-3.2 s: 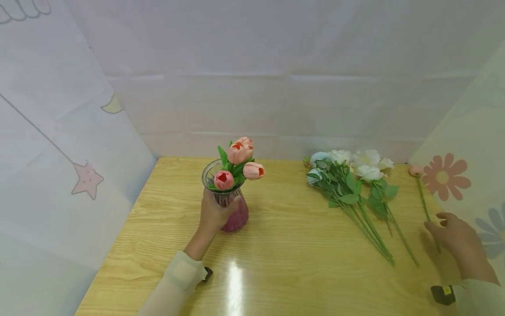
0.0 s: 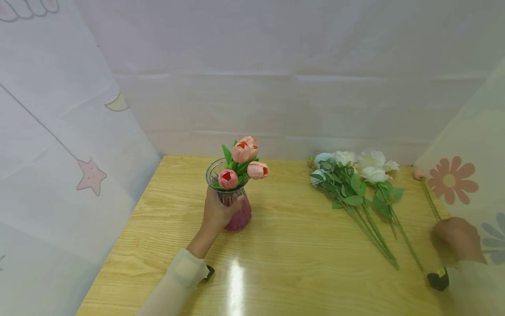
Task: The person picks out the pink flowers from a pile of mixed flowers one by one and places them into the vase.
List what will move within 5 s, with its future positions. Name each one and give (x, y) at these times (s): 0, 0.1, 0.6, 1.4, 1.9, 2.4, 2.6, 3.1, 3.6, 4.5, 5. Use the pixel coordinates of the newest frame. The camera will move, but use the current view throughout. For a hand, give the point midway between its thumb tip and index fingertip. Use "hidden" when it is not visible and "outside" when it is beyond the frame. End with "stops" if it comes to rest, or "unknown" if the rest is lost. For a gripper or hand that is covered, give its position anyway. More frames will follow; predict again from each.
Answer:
pink tulip with green stem: hidden hidden hidden (423, 178) (413, 173) (401, 163) (399, 161) (388, 154) (375, 148) (361, 147) (355, 139)

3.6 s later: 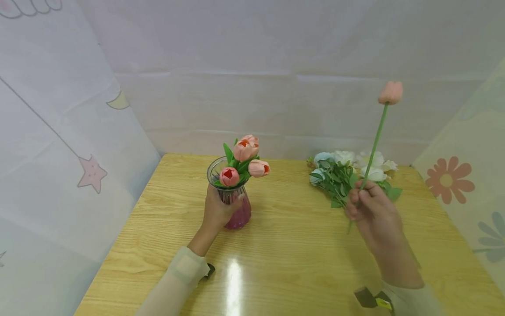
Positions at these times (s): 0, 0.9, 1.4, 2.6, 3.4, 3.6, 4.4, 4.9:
pink tulip with green stem: (374, 147) (360, 146) (355, 138) (365, 148) (316, 133) (309, 133) (281, 150) (287, 158)
right hand: (366, 190) (333, 187) (306, 185) (271, 179) (258, 171) (256, 170) (249, 173) (250, 177)

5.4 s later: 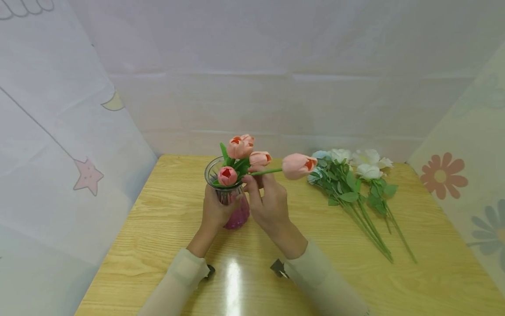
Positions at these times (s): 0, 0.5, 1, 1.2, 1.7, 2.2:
pink tulip with green stem: (289, 168) (277, 168) (267, 166) (265, 166) (260, 165) (255, 167)

